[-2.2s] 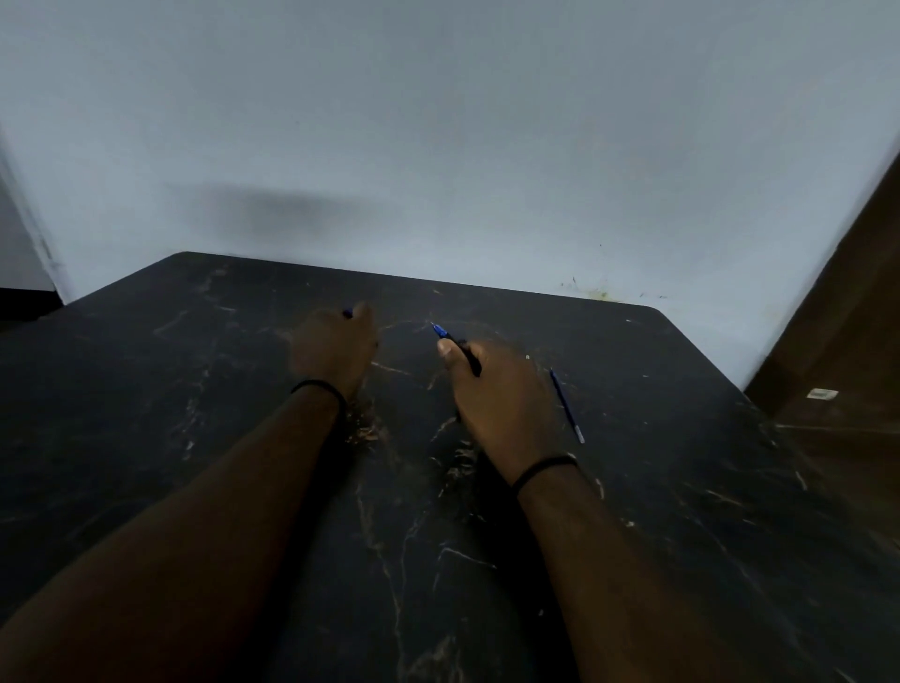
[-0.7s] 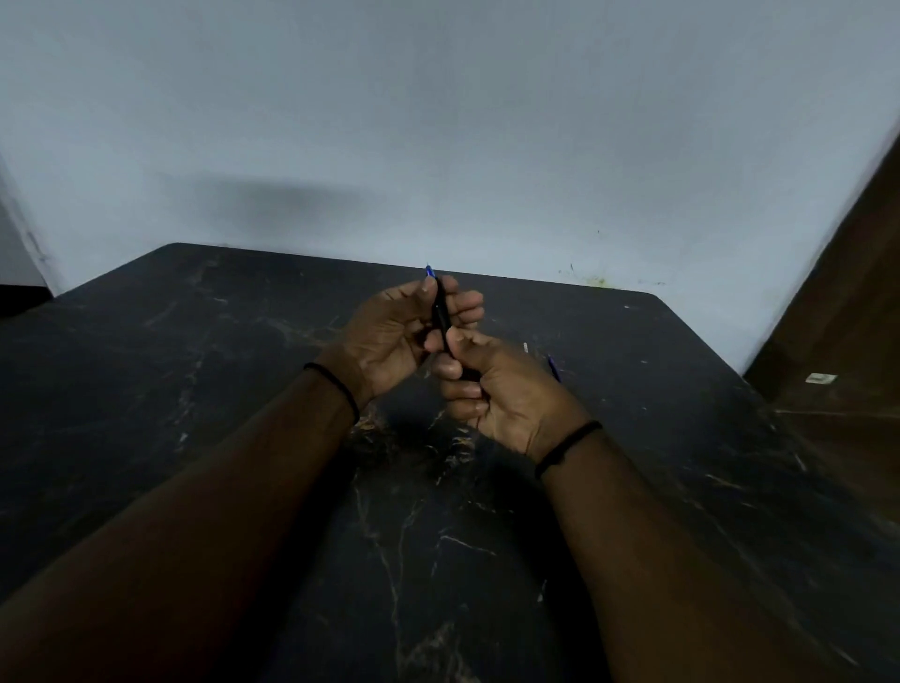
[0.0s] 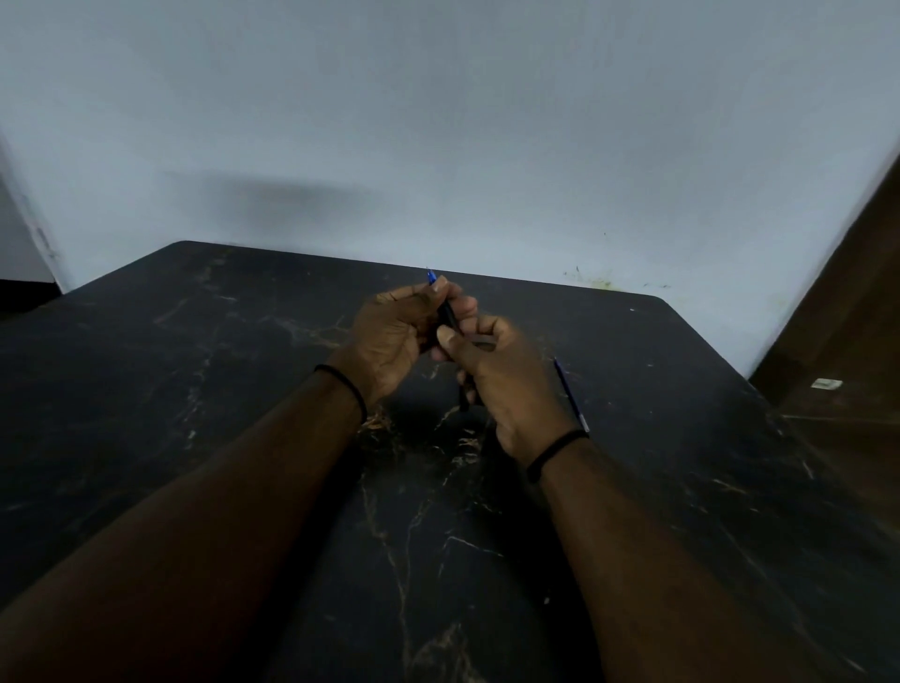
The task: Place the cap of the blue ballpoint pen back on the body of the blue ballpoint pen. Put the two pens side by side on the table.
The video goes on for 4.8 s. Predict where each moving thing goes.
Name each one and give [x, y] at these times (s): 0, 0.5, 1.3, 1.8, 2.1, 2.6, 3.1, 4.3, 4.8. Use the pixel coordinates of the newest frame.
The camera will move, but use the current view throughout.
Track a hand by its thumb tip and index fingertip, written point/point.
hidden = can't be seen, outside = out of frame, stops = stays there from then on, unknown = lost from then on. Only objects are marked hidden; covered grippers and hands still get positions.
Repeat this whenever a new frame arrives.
black ballpoint pen body with blue tip: [453, 321] [463, 325] [470, 333] [483, 342] [490, 334] [503, 326] [495, 326] [457, 300] [460, 304]
pen grip section with blue tip: [436, 286] [446, 292] [449, 298] [422, 281] [377, 280] [489, 317] [483, 318] hidden hidden
blue ink refill: hidden hidden hidden [447, 312] [469, 299] [519, 273] [512, 276] [583, 334] [575, 388]
left hand: [445, 288]/[460, 295] [456, 291]/[474, 301] [459, 300]/[474, 304] [430, 278]/[446, 291] [381, 268]/[399, 283] [499, 326]/[512, 331] [488, 327]/[502, 329] [458, 306]/[460, 314] [462, 309]/[460, 315]
right hand: [449, 326]/[453, 330] [463, 317]/[450, 333] [456, 336]/[457, 336] [463, 325]/[452, 343] [471, 312]/[463, 325] [512, 287]/[506, 288] [503, 290]/[500, 291] [582, 335]/[594, 365] [572, 362]/[590, 397]

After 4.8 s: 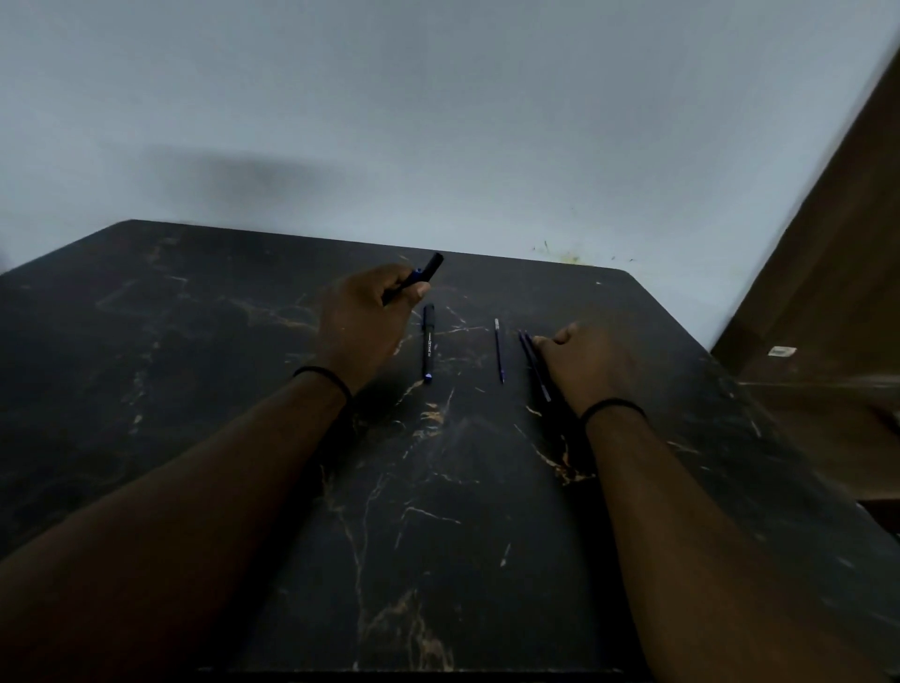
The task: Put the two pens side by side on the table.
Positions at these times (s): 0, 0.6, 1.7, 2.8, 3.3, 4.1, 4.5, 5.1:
black ballpoint pen body with blue tip: [419, 277] [418, 278] [421, 281] [423, 286] [425, 289] [447, 296] [471, 306] [467, 324]
pen grip section with blue tip: hidden hidden hidden hidden hidden hidden [430, 290] [390, 280]
blue ink refill: [498, 351] [498, 351] [475, 350] [502, 263] [506, 276] [494, 281] [522, 257] [425, 307]
left hand: [422, 282]/[420, 288] [422, 283]/[422, 292] [424, 287]/[422, 297] [422, 292]/[419, 300] [422, 296]/[422, 302] [444, 303]/[447, 303] [447, 296]/[452, 295] [382, 261]/[406, 276]
right hand: [535, 335]/[553, 368] [536, 341]/[547, 371] [485, 349]/[497, 349] [491, 284]/[517, 246] [512, 263]/[484, 276] [494, 266]/[480, 287] [498, 271]/[499, 289] [440, 318]/[437, 315]

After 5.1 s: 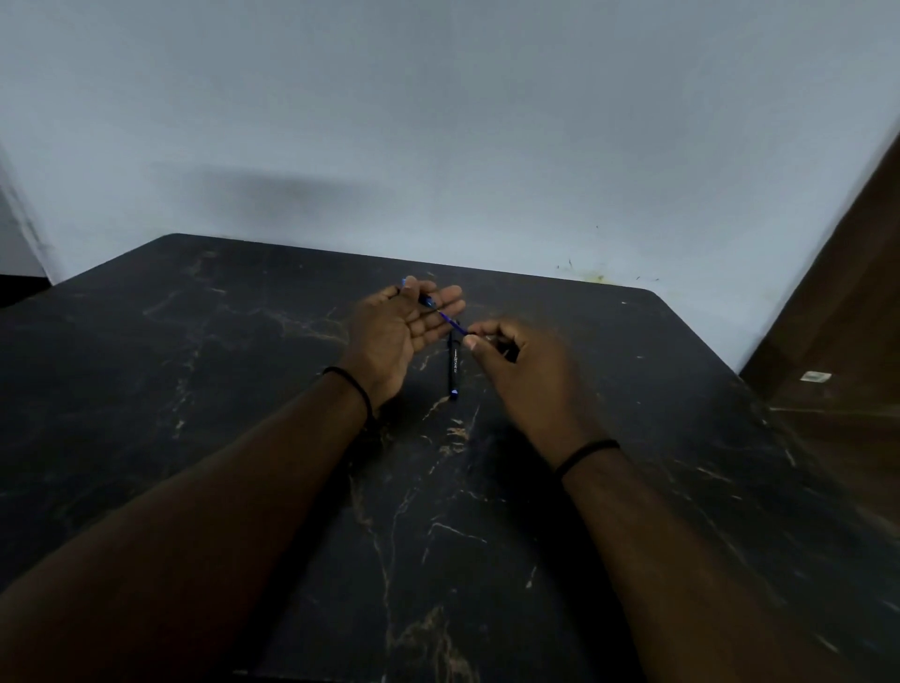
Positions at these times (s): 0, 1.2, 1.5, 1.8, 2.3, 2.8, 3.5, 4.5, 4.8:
pen grip section with blue tip: [420, 297] [455, 308] [454, 308] [457, 312] stops
left hand: [413, 279]/[436, 293] [460, 303]/[466, 321] [460, 303]/[465, 321] [463, 305]/[464, 324] [468, 302]/[461, 325] [463, 306]/[469, 318] [461, 310]/[469, 322] [465, 316]/[470, 327] [466, 316]/[469, 327]
right hand: [469, 336]/[466, 333] [474, 339]/[487, 348] [473, 338]/[482, 343] [482, 336]/[488, 339] [484, 340]/[491, 335] [481, 335]/[494, 329] [491, 328]/[490, 358] [473, 348]/[493, 351] [476, 338]/[489, 348]

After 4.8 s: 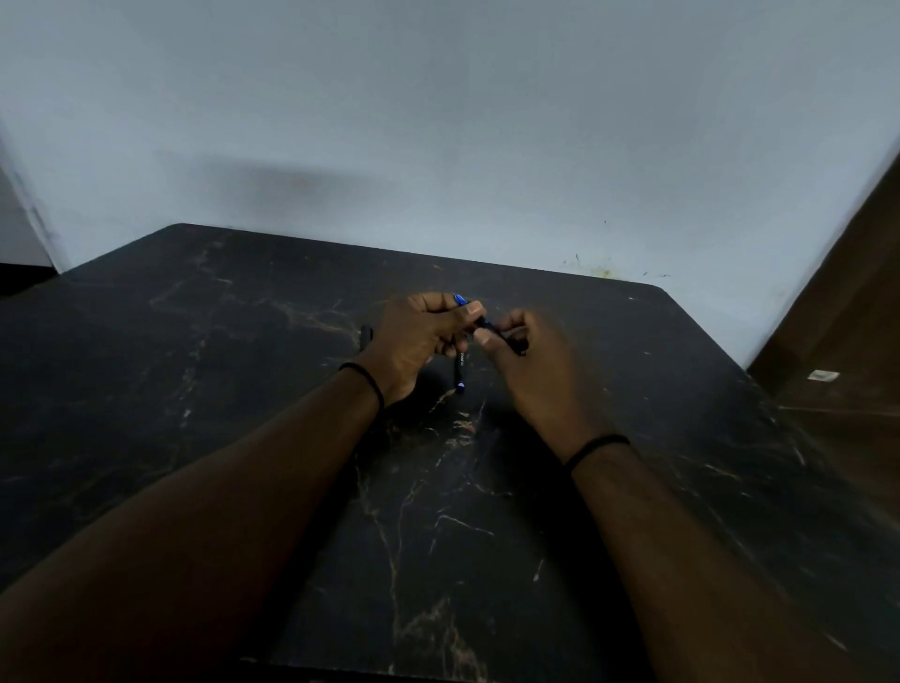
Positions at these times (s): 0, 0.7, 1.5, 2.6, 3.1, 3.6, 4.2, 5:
black ballpoint pen body with blue tip: [491, 330] [486, 330] [483, 328] [476, 330] [469, 334] [466, 336] stops
black pen cap: [366, 337] [366, 337] [366, 337] [414, 292] [436, 303] [439, 318] stops
pen grip section with blue tip: [467, 307] [466, 308] [464, 304] [459, 313] [455, 323] hidden hidden hidden
left hand: [474, 309]/[477, 320] [474, 310]/[478, 321] [472, 307]/[480, 316] [398, 276]/[417, 291] [424, 286]/[441, 299] [428, 269]/[429, 325] [434, 283]/[434, 325] [429, 269]/[431, 316]
right hand: [483, 331]/[496, 341] [493, 325]/[493, 353] [489, 332]/[477, 352] [477, 335]/[478, 357] [470, 341]/[476, 361] [468, 337]/[474, 351] [468, 336]/[479, 373] [479, 325]/[455, 351]

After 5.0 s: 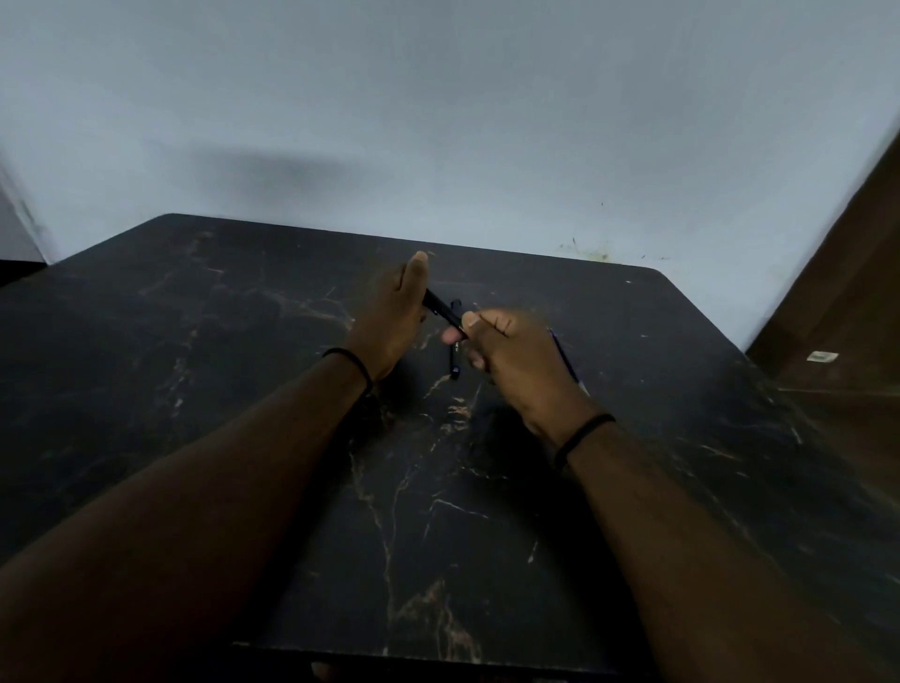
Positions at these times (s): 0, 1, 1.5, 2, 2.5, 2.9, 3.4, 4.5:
black ballpoint pen body with blue tip: [454, 320] [458, 323] [487, 323] [467, 335] stops
black pen cap: [436, 304] [435, 306] [483, 309] [467, 312] stops
blue ink refill: hidden hidden hidden [574, 372] [574, 372] [574, 372] [574, 372] [531, 328]
blue ink refill: [568, 363] [568, 363] [568, 363] [568, 363] [568, 363] [568, 363] [568, 363] [518, 318]
left hand: [421, 254]/[423, 301] [426, 254]/[422, 311] [428, 287]/[420, 316] [432, 293]/[418, 322] [450, 320]/[426, 343] [453, 321]/[427, 343] [451, 318]/[426, 340] [443, 313]/[421, 340]
right hand: [472, 309]/[448, 337] [460, 329]/[461, 346] [488, 328]/[506, 352] [472, 320]/[483, 339] [471, 315]/[478, 340] [483, 331]/[477, 341] [485, 327]/[480, 338] [540, 337]/[542, 346]

